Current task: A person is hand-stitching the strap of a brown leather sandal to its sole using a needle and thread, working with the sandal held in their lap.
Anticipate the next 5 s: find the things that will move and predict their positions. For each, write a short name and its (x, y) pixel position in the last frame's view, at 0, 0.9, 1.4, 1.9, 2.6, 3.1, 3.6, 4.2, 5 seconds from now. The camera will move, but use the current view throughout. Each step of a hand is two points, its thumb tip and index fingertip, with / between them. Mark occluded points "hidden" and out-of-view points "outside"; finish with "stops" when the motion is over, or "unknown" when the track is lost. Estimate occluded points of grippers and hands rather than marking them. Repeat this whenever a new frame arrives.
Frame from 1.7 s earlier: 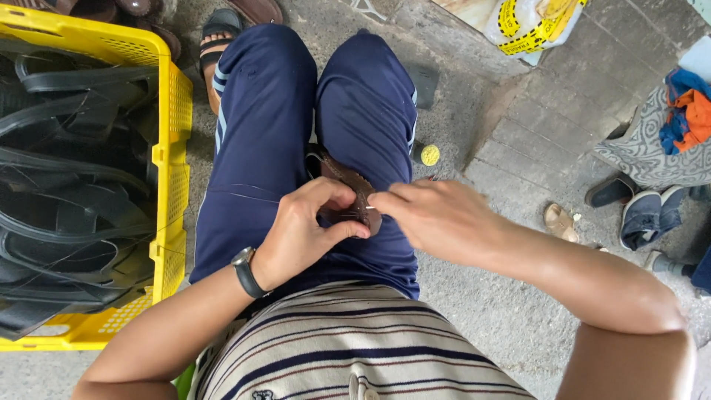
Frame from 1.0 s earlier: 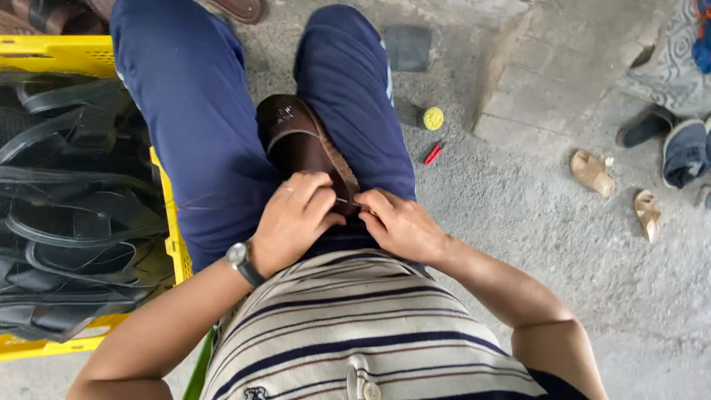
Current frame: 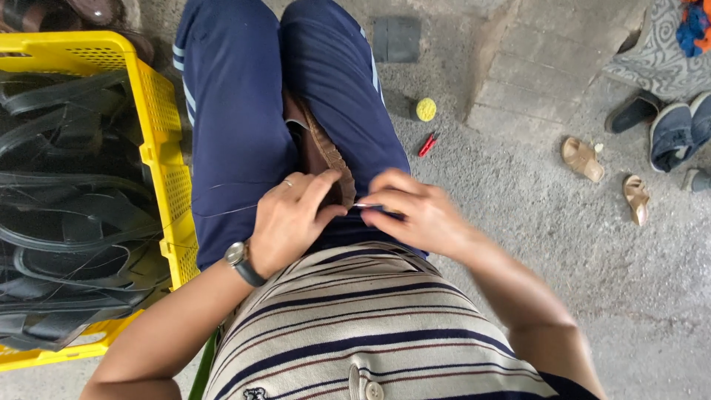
brown leather sandal: (321, 153) (315, 149) (313, 155) (313, 155) (313, 155) (311, 148) (310, 148) (310, 144) (303, 145)
wooden-handled stitching awl: (373, 207) (377, 197) hidden hidden (353, 184) (343, 192) (341, 193) hidden hidden
thin dark thread: (228, 211) (225, 205) hidden hidden hidden hidden (224, 185) (365, 193) hidden
left hand: (347, 209)/(340, 173) (345, 195)/(350, 188) (308, 220)/(301, 198) (301, 211)/(290, 184) (274, 183)/(282, 181) (338, 206)/(329, 176) (331, 222)/(324, 224) (352, 203)/(353, 181) (220, 169)/(220, 181)
right hand: (367, 225)/(362, 203) (364, 200)/(360, 205) (364, 232)/(365, 229) (360, 209)/(355, 179) (361, 193)/(350, 175) (368, 194)/(346, 187) (353, 202)/(346, 193) (425, 207)/(385, 188) (580, 142)/(596, 147)

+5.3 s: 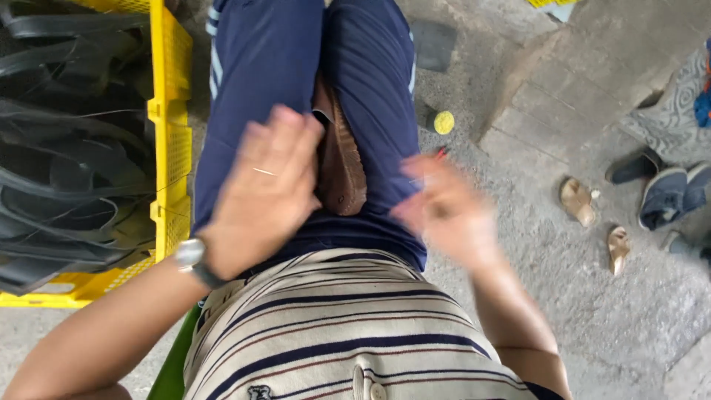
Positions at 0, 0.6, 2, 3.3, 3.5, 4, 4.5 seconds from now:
wooden-handled stitching awl: hidden hidden (367, 196) (413, 185) (420, 184) (382, 196) (388, 173)
thin dark thread: hidden (375, 115) (357, 110) hidden hidden hidden hidden
left hand: (306, 188)/(296, 139) (341, 188)/(352, 153) (340, 198)/(344, 184) (145, 124)/(127, 103) (305, 186)/(296, 144) (309, 143)/(338, 164) (349, 211)/(358, 189)
right hand: (427, 206)/(426, 191) (360, 190)/(353, 169) (367, 204)/(364, 187) (654, 145)/(651, 148) (405, 189)/(404, 157) (369, 182)/(358, 169) (357, 181)/(352, 155)

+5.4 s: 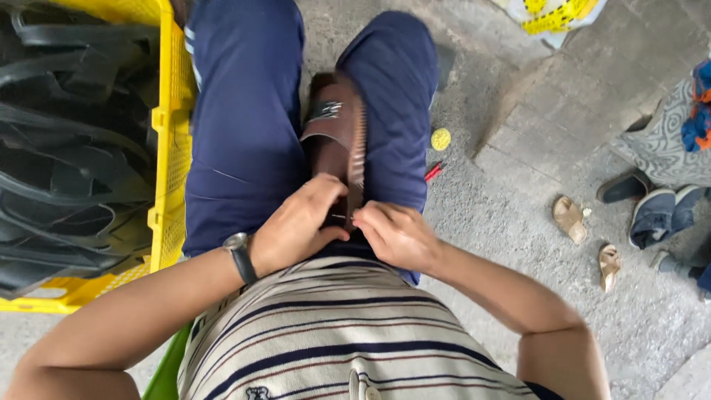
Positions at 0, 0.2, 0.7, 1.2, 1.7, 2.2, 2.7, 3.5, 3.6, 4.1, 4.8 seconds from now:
wooden-handled stitching awl: (350, 218) hidden hidden hidden hidden (348, 240) (354, 229) (364, 210) (371, 207) (345, 214) (340, 214)
thin dark thread: hidden hidden hidden (229, 232) (239, 219) (251, 205) (262, 191) (241, 183) (239, 182) (227, 178) (231, 177)
left hand: (345, 237)/(346, 191) (346, 240)/(349, 203) (329, 246)/(343, 240) (349, 247)/(352, 220) (312, 251)/(328, 198) (315, 245)/(325, 190) (174, 132)/(143, 132) (321, 219)/(333, 196) (297, 232)/(303, 227) (323, 228)/(323, 197) (326, 226)/(323, 200)
right hand: (356, 223)/(354, 222) (351, 232)/(351, 228) (354, 235)/(351, 219) (390, 260)/(363, 232) (353, 251)/(346, 251) (332, 238)/(323, 234) (617, 157)/(610, 153) (339, 216)/(330, 188) (351, 226)/(346, 191) (372, 225)/(350, 212) (353, 230)/(344, 213)

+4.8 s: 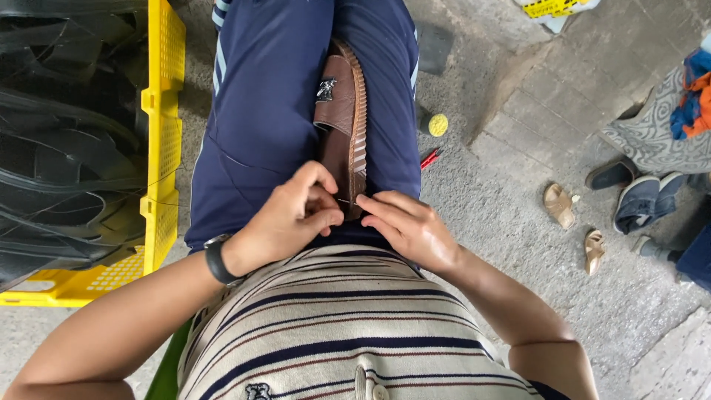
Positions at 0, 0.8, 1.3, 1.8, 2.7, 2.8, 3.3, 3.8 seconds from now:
wooden-handled stitching awl: (352, 202) (371, 207) (384, 211) (533, 218) (361, 192) (392, 187) (372, 198) (357, 207)
thin dark thread: (239, 163) (243, 159) (246, 156) hidden hidden hidden (301, 195) hidden
left hand: (338, 214)/(334, 188) (324, 234)/(343, 176) (320, 230)/(334, 172) (264, 181)/(261, 182) (323, 173)/(334, 163) (348, 232)/(337, 233) (238, 165)/(232, 123) (348, 222)/(338, 201)
right hand: (365, 219)/(357, 201) (350, 219)/(343, 219) (356, 212)/(348, 211) (598, 148)/(602, 147) (356, 187)/(343, 179) (357, 207)/(365, 167) (382, 205)/(360, 199) (366, 212)/(362, 209)

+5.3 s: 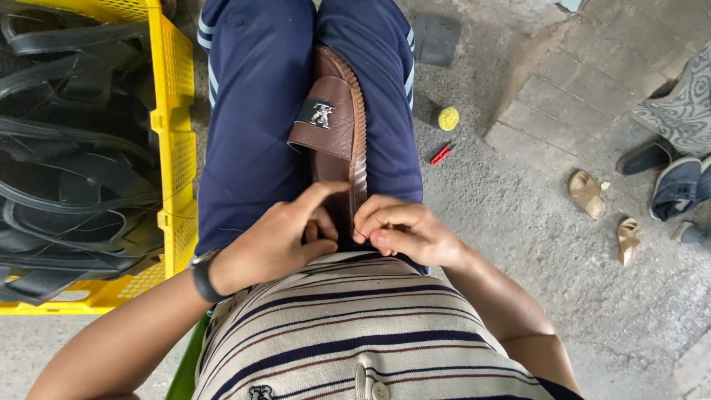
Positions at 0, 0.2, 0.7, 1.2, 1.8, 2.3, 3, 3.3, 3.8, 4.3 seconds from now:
wooden-handled stitching awl: (372, 234) (367, 228) (386, 219) (402, 211) (380, 200) (373, 207) (365, 215) (366, 217) (368, 221) (568, 172)
thin dark thread: hidden hidden (461, 250) hidden hidden (297, 207) (232, 161) (277, 167) (355, 178) (437, 189)
left hand: (336, 245)/(351, 189) (345, 255)/(356, 194) (355, 213)/(343, 200) (305, 230)/(295, 176) (337, 209)/(352, 182) (245, 174)/(230, 160) (333, 224)/(340, 212) (365, 229)/(359, 214) (336, 251)/(346, 180) (177, 136)/(173, 128)
right hand: (368, 236)/(358, 238) (351, 234)/(346, 230) (529, 269)/(520, 269) (391, 217)/(393, 191) (356, 208)/(345, 185) (387, 216)/(360, 208) (368, 222)/(361, 205) (420, 236)/(379, 212) (352, 229)/(346, 226) (547, 147)/(551, 149)

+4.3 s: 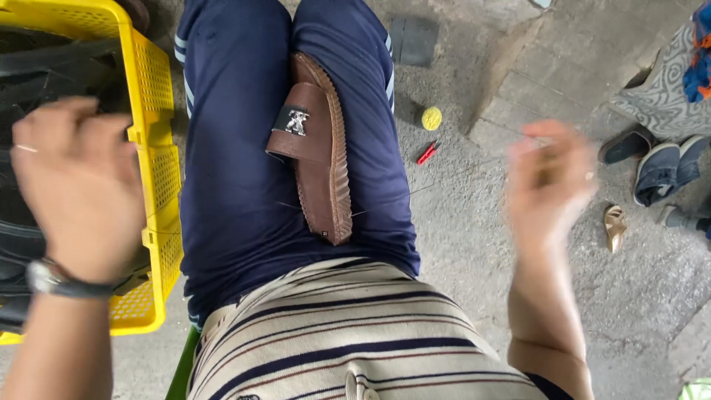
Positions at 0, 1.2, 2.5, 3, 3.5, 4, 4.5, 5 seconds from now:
wooden-handled stitching awl: (544, 167) hidden hidden (346, 223) (601, 168) (350, 221) (370, 202) hidden
thin dark thread: (417, 191) hidden (366, 212) (374, 207) (384, 201) (319, 185) (255, 170) (192, 156)
right hand: (523, 143)/(526, 145) (365, 218)/(345, 213) (421, 230)/(373, 207) (332, 227)/(324, 225) (687, 117)/(653, 121) (352, 192)/(329, 185) (337, 210)/(332, 178) (372, 208)/(343, 201)

